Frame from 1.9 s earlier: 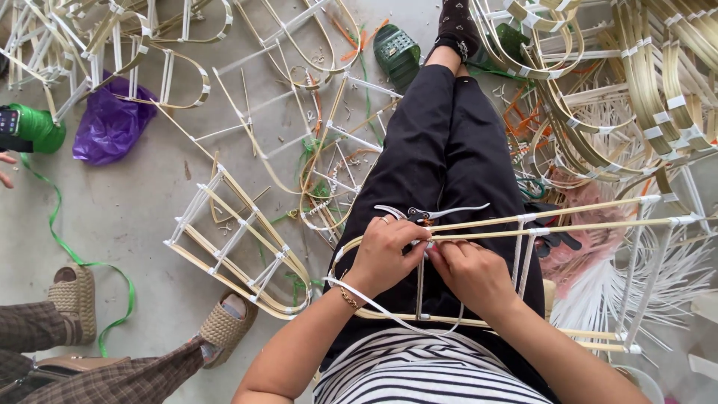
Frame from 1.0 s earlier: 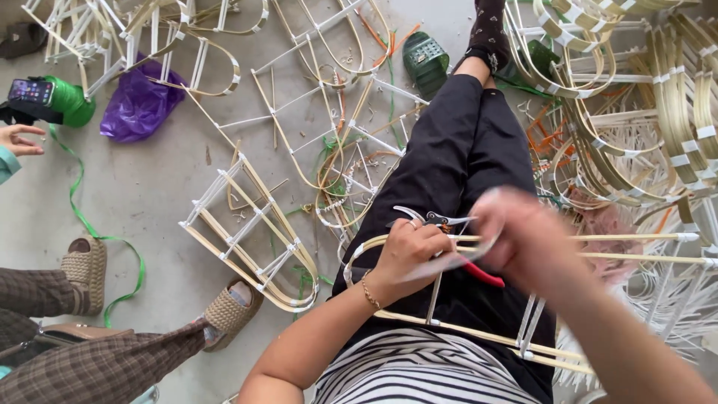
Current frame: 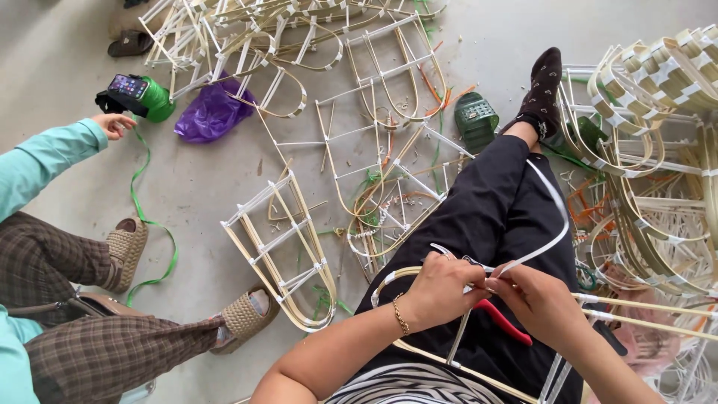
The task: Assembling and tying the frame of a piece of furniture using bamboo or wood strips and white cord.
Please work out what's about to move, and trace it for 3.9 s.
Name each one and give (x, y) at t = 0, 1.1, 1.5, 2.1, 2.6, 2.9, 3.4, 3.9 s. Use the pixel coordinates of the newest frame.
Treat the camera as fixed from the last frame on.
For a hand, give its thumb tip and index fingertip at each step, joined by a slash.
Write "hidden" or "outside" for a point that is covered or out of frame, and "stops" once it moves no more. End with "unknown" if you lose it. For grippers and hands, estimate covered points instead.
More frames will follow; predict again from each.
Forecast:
U-shaped bamboo frame with white bindings: (555, 342) (580, 348) (576, 350) (583, 354) (577, 347) (574, 344) (568, 352) (569, 335)
white binding strip: (559, 230) (493, 180) (491, 192) (515, 199) (527, 208) (528, 214) (529, 224) (531, 233)
left hand: (487, 295)/(479, 287) (489, 302)/(482, 295) (471, 289)/(490, 279) (481, 300)/(488, 298) (474, 295)/(480, 291) (474, 291)/(476, 286) (460, 306)/(473, 303) (465, 292)/(473, 288)
right hand: (492, 286)/(495, 280) (479, 248)/(490, 261) (476, 246)/(481, 262) (499, 335)/(498, 315) (510, 325)/(516, 306) (504, 327)/(505, 296) (489, 315)/(497, 283) (470, 332)/(476, 324)

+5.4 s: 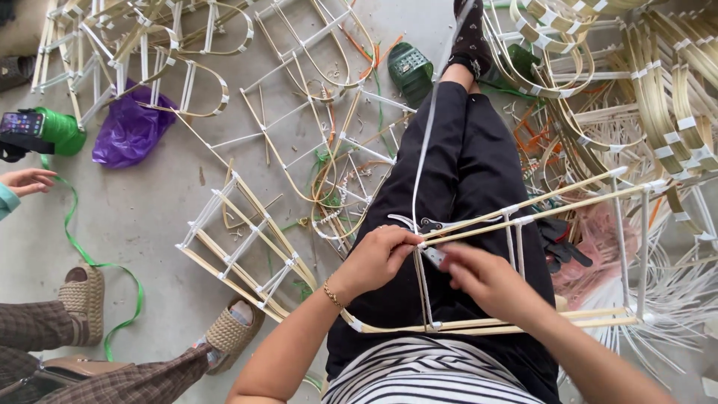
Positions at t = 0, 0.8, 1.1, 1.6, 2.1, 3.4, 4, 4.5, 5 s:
U-shaped bamboo frame with white bindings: (516, 263) (532, 276) (532, 282) (530, 279) (519, 270) (516, 260) (515, 257) (524, 264) (533, 276)
white binding strip: (426, 135) (436, 155) (439, 159) (437, 181) (413, 233) (440, 154) (437, 167) stops
left hand: (411, 248)/(419, 241) (418, 261)/(424, 255) (415, 278)/(423, 269) (418, 277)/(426, 266) (415, 255)/(418, 249) (409, 254)/(416, 245) (401, 253)/(409, 244) (402, 266)/(410, 255) (412, 272)/(417, 261)
right hand: (453, 270)/(440, 251) (438, 269)/(427, 247) (430, 277)/(424, 260) (434, 283)/(434, 282) (423, 293)/(430, 299) (450, 270)/(435, 261) (426, 262)/(422, 241) (417, 262)/(410, 247) (429, 271)/(425, 259)

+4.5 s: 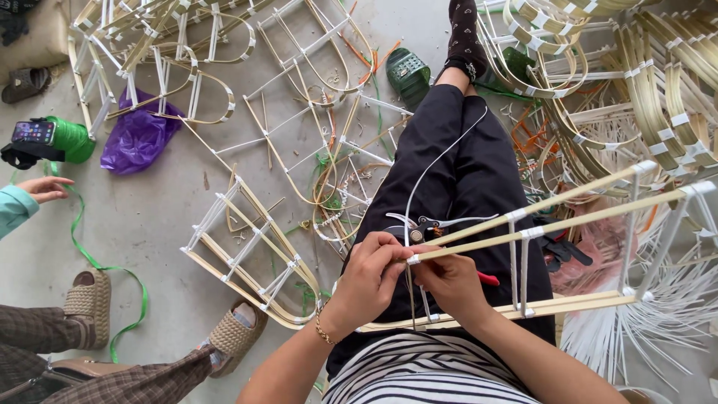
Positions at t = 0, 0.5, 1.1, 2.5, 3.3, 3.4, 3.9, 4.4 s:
U-shaped bamboo frame with white bindings: (519, 264) (529, 275) (510, 247) (512, 252) (516, 253) (515, 251) (506, 246) (507, 242)
white binding strip: (429, 168) (430, 169) (384, 200) (370, 151) (395, 194) (393, 189) (394, 220) (399, 218)
left hand: (399, 267)/(407, 257) (409, 273)/(414, 262) (396, 257)/(402, 247) (407, 243)/(391, 236) (404, 260)/(409, 247) (403, 259)/(410, 247) (395, 262)/(399, 251) (397, 253)/(395, 249)
right hand: (414, 264)/(407, 250) (426, 273)/(422, 261) (414, 279)/(407, 262) (414, 226)/(412, 222) (401, 218)/(409, 224) (405, 213)/(409, 208) (428, 260)/(424, 226) (397, 294)/(409, 278)

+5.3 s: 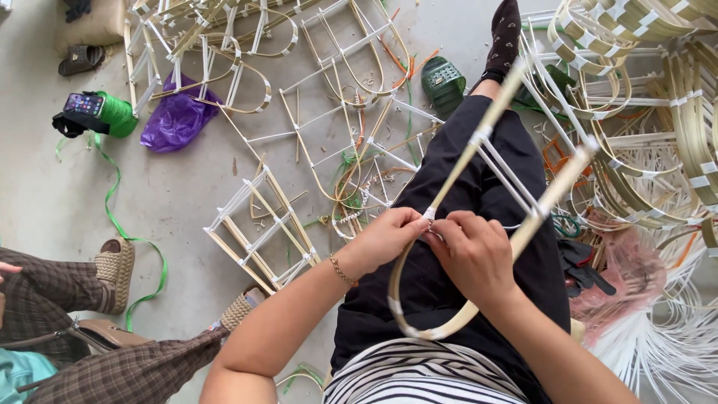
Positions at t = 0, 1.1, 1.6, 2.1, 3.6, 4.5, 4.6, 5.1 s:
U-shaped bamboo frame with white bindings: (505, 180) (501, 153) (500, 150) (481, 151) (532, 262) (546, 273) (547, 277) (532, 297)
white binding strip: (440, 228) (484, 226) (495, 230) (468, 230) (403, 310) (548, 228) (505, 275) (412, 289)
left hand: (426, 221)/(428, 231) (417, 229)/(420, 225) (417, 230)/(419, 226) (411, 222)/(415, 223) (417, 233)/(419, 231) (433, 248)/(440, 244) (440, 255)/(444, 247) (442, 256)/(431, 254)
right hand: (428, 234)/(435, 223) (429, 238)/(430, 223) (422, 238)/(428, 230) (418, 238)/(418, 224) (547, 227)/(530, 229) (499, 254)/(485, 265) (485, 256)/(480, 256) (481, 220)/(472, 207)

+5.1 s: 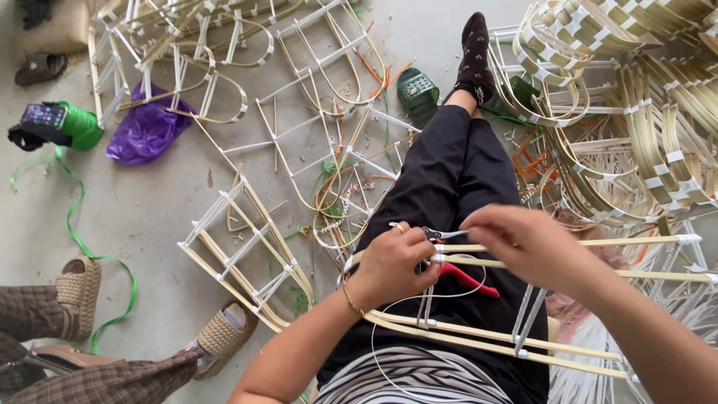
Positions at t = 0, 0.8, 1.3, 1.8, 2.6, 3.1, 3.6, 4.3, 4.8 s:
U-shaped bamboo frame with white bindings: (527, 305) (534, 289) (533, 305) (542, 304) (544, 299) (545, 285) (535, 281) (522, 244) (536, 256)
white binding strip: (409, 299) (442, 321) (566, 301) (497, 298) (402, 171) (466, 161) (431, 272) (395, 294) (411, 280)
left hand: (438, 265)/(427, 263) (437, 261)/(426, 258) (444, 281)/(430, 275) (444, 273)/(429, 270) (444, 272)/(431, 267) (429, 252)/(426, 246) (424, 254)/(433, 247) (407, 252)/(410, 238) (418, 252)/(419, 246)
right hand: (478, 230)/(468, 217) (453, 264)/(451, 258) (458, 271)/(453, 251) (469, 213)/(464, 206) (411, 222)/(425, 230) (430, 230)/(438, 242) (427, 311)/(423, 289) (416, 295)/(425, 296) (442, 262)/(423, 253)

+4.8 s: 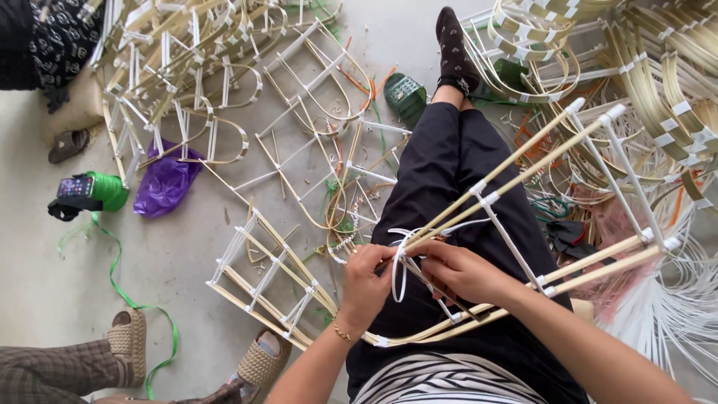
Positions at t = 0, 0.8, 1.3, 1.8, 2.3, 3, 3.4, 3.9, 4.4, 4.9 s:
U-shaped bamboo frame with white bindings: (510, 238) (507, 207) (508, 205) (512, 206) (525, 214) (518, 203) (514, 204) (508, 203) (503, 197) (513, 203)
white binding strip: (397, 286) (412, 286) (409, 294) (405, 298) (549, 210) (489, 220) (484, 264) (469, 250) (524, 271) (452, 295)
left hand: (398, 259)/(396, 252) (404, 256)/(400, 259) (403, 259)/(399, 261) (408, 267)/(409, 258) (415, 263)/(419, 260) (411, 252)/(419, 249) (412, 249)/(419, 247) (419, 254)/(408, 251) (416, 253)/(412, 249) (413, 264)/(406, 260)
right hand: (423, 263)/(406, 257) (406, 258)/(405, 246) (404, 258)/(404, 245) (426, 253)/(427, 245) (682, 172)/(687, 162) (438, 265)/(436, 241) (430, 297)/(423, 294) (435, 303)/(428, 290) (675, 297)/(635, 271) (434, 260)/(420, 265)

